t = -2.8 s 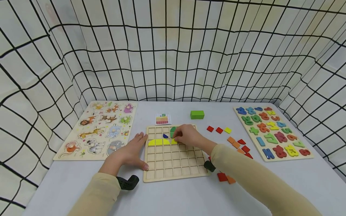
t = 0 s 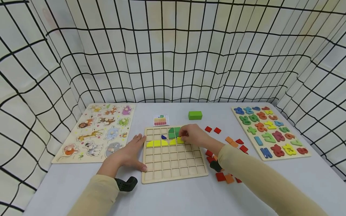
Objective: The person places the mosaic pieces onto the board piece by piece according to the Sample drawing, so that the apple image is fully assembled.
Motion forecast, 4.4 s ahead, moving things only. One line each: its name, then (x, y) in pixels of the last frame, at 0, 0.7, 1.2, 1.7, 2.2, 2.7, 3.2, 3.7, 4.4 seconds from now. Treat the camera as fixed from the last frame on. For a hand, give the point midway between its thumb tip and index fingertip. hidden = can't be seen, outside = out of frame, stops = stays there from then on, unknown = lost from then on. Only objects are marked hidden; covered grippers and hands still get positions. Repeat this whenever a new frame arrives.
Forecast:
rounded yellow mosaic tile: (232, 160) (232, 160) (232, 160) (232, 160) (231, 159) (224, 148) (198, 135) (187, 140) (186, 141)
right hand: (174, 138) (173, 140) (188, 136) (222, 152) (223, 159) (213, 144) (192, 135) (180, 138) (179, 139)

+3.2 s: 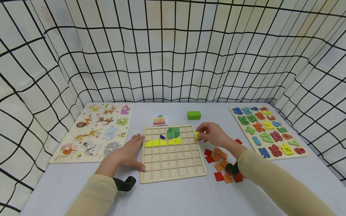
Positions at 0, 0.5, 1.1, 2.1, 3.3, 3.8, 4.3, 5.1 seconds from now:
rounded yellow mosaic tile: (197, 135) (186, 139) stops
orange square tile: (218, 152) (218, 152) (218, 152) (218, 152) (212, 143) (189, 145) (187, 147) (187, 147)
right hand: (190, 135) (179, 138) (178, 139) (211, 144) (205, 143) (183, 143) (180, 145) (192, 138)

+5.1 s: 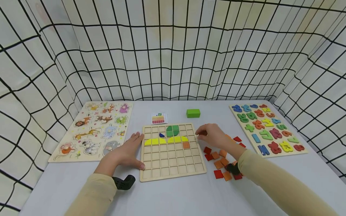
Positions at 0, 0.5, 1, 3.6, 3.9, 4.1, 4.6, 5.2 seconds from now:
orange square tile: (227, 137) (227, 137) (223, 137) (188, 152) stops
orange square tile: (232, 142) (232, 142) hidden (231, 143) (225, 142) (218, 137) (186, 141) (179, 146)
right hand: (191, 136) (219, 135) (215, 137) (221, 142) (215, 141) (209, 137) (178, 140) (171, 144)

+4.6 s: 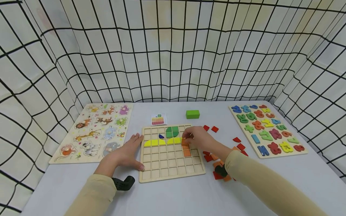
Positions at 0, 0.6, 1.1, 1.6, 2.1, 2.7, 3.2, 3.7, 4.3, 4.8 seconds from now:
orange square tile: (185, 142) (178, 146) stops
orange square tile: (215, 157) (215, 157) (215, 157) (215, 157) (215, 156) (208, 150) (180, 153) stops
right hand: (177, 140) (170, 145) (171, 145) (199, 147) (205, 156) (200, 151) (173, 150) (172, 152) (174, 156) (198, 140)

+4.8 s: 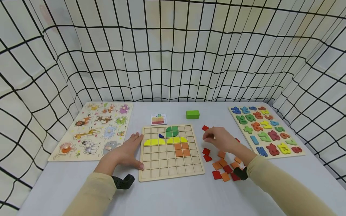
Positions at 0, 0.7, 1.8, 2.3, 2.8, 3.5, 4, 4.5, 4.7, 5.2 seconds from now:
orange square tile: (235, 151) (235, 151) (175, 144) (170, 147) stops
orange square tile: (222, 154) (222, 154) (222, 154) (222, 154) (222, 154) (222, 154) (222, 154) (221, 154) (220, 152) (194, 146)
right hand: (198, 141) (224, 150) (169, 142) (163, 145) (162, 146) (168, 144) (204, 146) (212, 154) (211, 152) (187, 145)

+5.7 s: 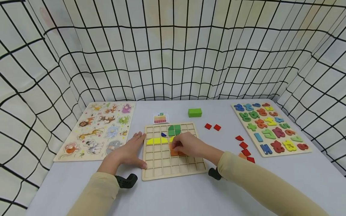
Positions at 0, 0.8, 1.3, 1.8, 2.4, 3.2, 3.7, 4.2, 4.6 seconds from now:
orange square tile: (226, 161) (226, 161) (226, 161) (226, 161) (226, 160) (217, 148) (182, 143) (165, 146) (165, 147)
right hand: (167, 150) (167, 154) (184, 147) (216, 153) (216, 157) (210, 148) (175, 143) (158, 144) (158, 145)

